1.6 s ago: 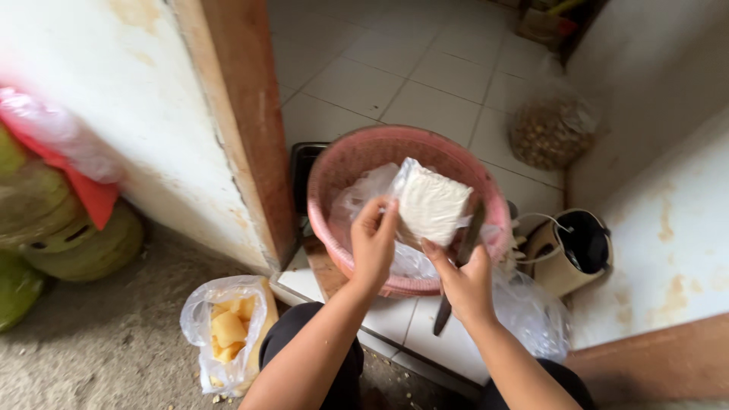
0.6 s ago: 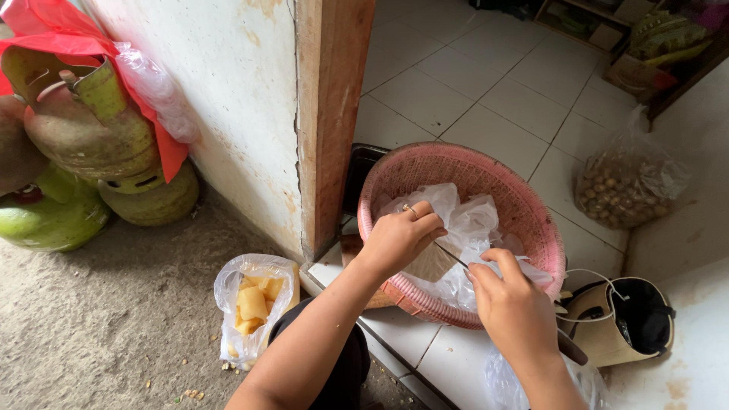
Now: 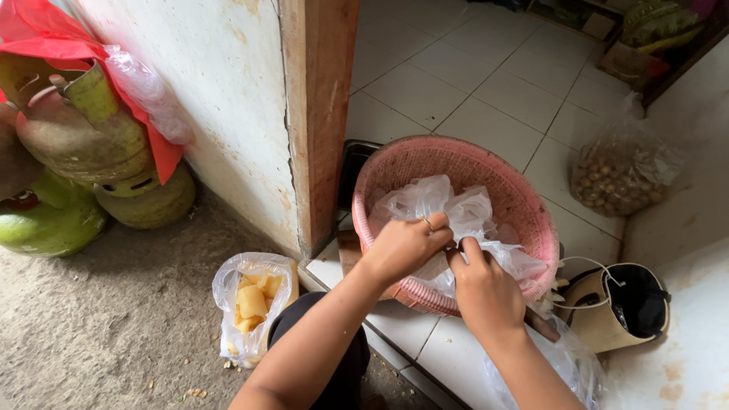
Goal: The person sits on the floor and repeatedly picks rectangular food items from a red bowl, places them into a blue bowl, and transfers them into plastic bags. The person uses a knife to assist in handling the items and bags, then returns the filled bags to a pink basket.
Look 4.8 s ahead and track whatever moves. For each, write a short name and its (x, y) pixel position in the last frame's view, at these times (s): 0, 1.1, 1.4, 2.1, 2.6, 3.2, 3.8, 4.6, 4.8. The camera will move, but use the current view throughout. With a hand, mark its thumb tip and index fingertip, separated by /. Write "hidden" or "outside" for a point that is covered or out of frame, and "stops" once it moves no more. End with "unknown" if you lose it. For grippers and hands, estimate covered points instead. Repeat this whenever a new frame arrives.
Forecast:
kitchen knife with dark handle: (501, 287) (521, 257) (513, 238) (511, 227) (492, 219) (498, 245) (531, 255) (523, 256) (507, 260)
clear plastic wrapper: (439, 262) (441, 219) (470, 218) (475, 215) (453, 221) (446, 220) (468, 257) (444, 227) (470, 220)
white tempeh block: (435, 266) (444, 225) (470, 221) (475, 217) (455, 237) (448, 226) (460, 265) (444, 227) (477, 233)
left hand: (443, 246)/(445, 242) (417, 203)/(414, 205) (464, 241)/(459, 238) (478, 255)/(478, 246) (461, 215)/(450, 212) (433, 202)/(428, 193) (452, 233)/(468, 229) (427, 209)/(438, 197) (458, 238)/(460, 228)
right hand: (463, 270)/(456, 260) (479, 253)/(494, 238) (482, 221)/(491, 210) (491, 215)/(495, 207) (470, 209)/(474, 213) (470, 245)/(473, 237) (518, 233)/(510, 238) (505, 230)/(501, 229) (469, 247)/(486, 227)

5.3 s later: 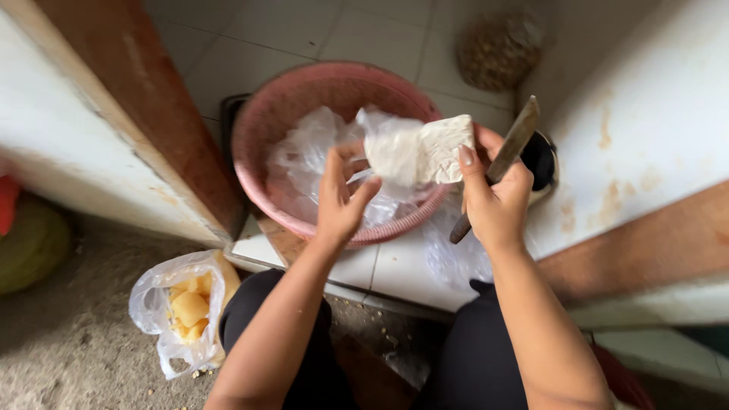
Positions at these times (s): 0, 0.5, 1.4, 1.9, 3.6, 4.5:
kitchen knife with dark handle: (499, 166) (689, 358) outside (602, 371) hidden (257, 336)
pink plastic basket: (342, 154) (342, 154) (342, 154) (342, 154) (328, 141) outside
clear plastic wrapper: (391, 148) (506, 282) (486, 282) (397, 145) hidden hidden
white tempeh block: (424, 151) (564, 284) outside hidden hidden hidden
left hand: (369, 172)/(356, 147) (484, 243)/(482, 250) (466, 257)/(473, 261) (368, 167)/(374, 169) (220, 229)/(175, 196) outside
right hand: (464, 152)/(463, 132) (630, 318)/(646, 292) outside (588, 377)/(592, 376) (418, 147)/(424, 143) (209, 357)/(212, 346)

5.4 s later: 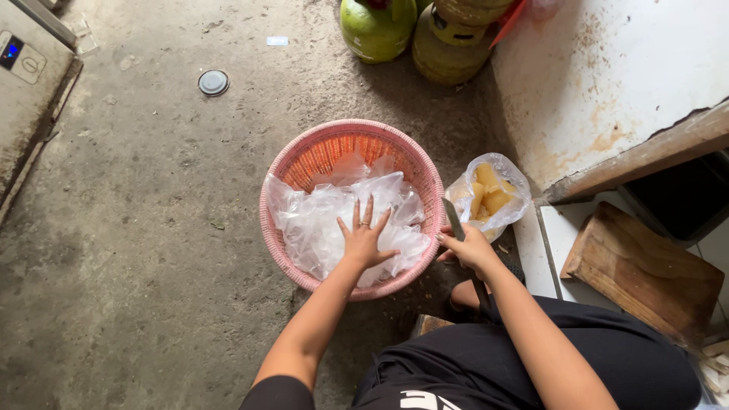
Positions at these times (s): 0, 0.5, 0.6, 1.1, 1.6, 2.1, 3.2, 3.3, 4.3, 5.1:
kitchen knife with dark handle: (465, 247) (493, 268) (496, 264) (535, 230) outside outside outside outside outside outside
left hand: (397, 255)/(388, 208) (379, 248)/(378, 217) (384, 245)/(382, 212) (479, 273)/(477, 272) outside outside outside outside outside outside
right hand: (441, 237)/(440, 230) (469, 252)/(465, 248) (475, 249)/(471, 245) (519, 211)/(514, 207) outside/(654, 402) outside outside outside outside outside

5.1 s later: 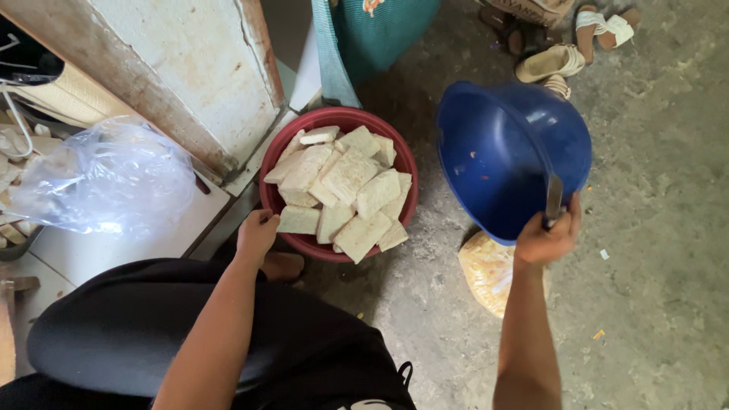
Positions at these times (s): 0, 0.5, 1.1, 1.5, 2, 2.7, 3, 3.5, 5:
kitchen knife with dark handle: (554, 203) (483, 206) (485, 250) (498, 269) (339, 164) (300, 161) (263, 161) (248, 167) (238, 165)
blue plastic bowl: (513, 159) (489, 161) (483, 178) (477, 182) stops
white tempeh block: (378, 194) (378, 194) (378, 194) (378, 194) (378, 194) (378, 194) (378, 194) (368, 193) (444, 207)
left hand: (279, 214)/(270, 209) (284, 213)/(274, 207) (289, 208)/(279, 201) (286, 190)/(284, 181) (316, 201)/(324, 216) (275, 191)/(287, 218) (235, 192)/(247, 215) (229, 199)/(245, 221) (214, 200)/(232, 221)
right hand: (549, 211)/(557, 210) (494, 211)/(496, 216) (492, 227)/(496, 232) (498, 252)/(488, 253) (324, 175)/(309, 170) (407, 216)/(425, 179) (381, 216)/(344, 157) (377, 218)/(384, 171) (356, 194)/(373, 175)

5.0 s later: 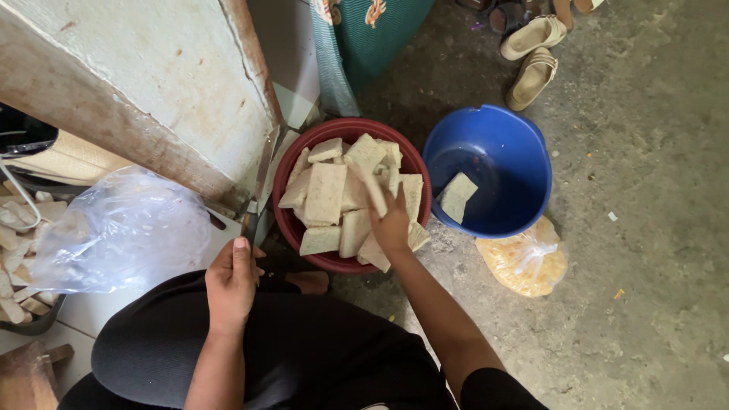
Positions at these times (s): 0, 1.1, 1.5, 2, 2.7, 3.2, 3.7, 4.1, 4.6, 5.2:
white tempeh block: (372, 191) (441, 167) stops
white tempeh block: (410, 194) (410, 194) (399, 188) (465, 177) (471, 160) (471, 160) (471, 160) (471, 160) (471, 160) hidden
white tempeh block: (375, 251) (375, 251) (377, 239) (432, 208) (486, 192) (486, 192) (486, 192) (486, 192) (486, 192) hidden
white tempeh block: (325, 192) (325, 192) (325, 192) (325, 192) (325, 192) (323, 204) (397, 185) (470, 186) (460, 179) (460, 179)
white tempeh block: (354, 232) (354, 232) (354, 232) (354, 232) (358, 237) (332, 180) (396, 166) (437, 190) (487, 219) (487, 219)
white tempeh block: (364, 154) (364, 154) (364, 154) (364, 154) (364, 154) (364, 154) (364, 154) (364, 154) (365, 153) (471, 171)
white tempeh block: hidden hidden hidden hidden hidden hidden (351, 184) (351, 184) (347, 168) (451, 154)
right hand: (370, 202)/(384, 180) (372, 233)/(411, 207) (370, 222)/(391, 209) (450, 185)/(465, 176) (348, 236)/(359, 217) (323, 180)/(344, 173) (419, 167)/(427, 173) (460, 165)/(501, 178) (330, 175)/(363, 145) (488, 163)/(481, 177)

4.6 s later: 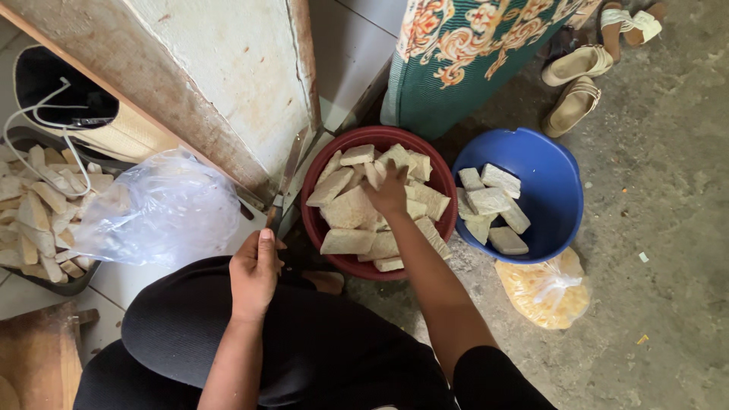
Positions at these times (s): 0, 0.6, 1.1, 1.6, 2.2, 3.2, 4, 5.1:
white tempeh block: (394, 162) (499, 192) (507, 217) (507, 217) (507, 217) (507, 217) hidden hidden
white tempeh block: (375, 174) (480, 173) (519, 187) (519, 187) (519, 187) (519, 187) hidden hidden
white tempeh block: (401, 212) (401, 212) (401, 212) (396, 226) (498, 196) (498, 190) hidden hidden
white tempeh block: (433, 238) (433, 238) (419, 233) (406, 234) (511, 184) (504, 152) stops
white tempeh block: hidden hidden hidden hidden (399, 208) (405, 212) (497, 199) (497, 199)
white tempeh block: (429, 200) (429, 200) (429, 200) (429, 200) (429, 200) (427, 205) (526, 179) (526, 179)
right hand: (357, 180)/(392, 154) (516, 186)/(508, 199) (409, 241)/(440, 218) (393, 233)/(397, 208) (495, 188)/(510, 191) (394, 218)/(415, 188) (382, 201)/(401, 184) (351, 256)/(342, 240)

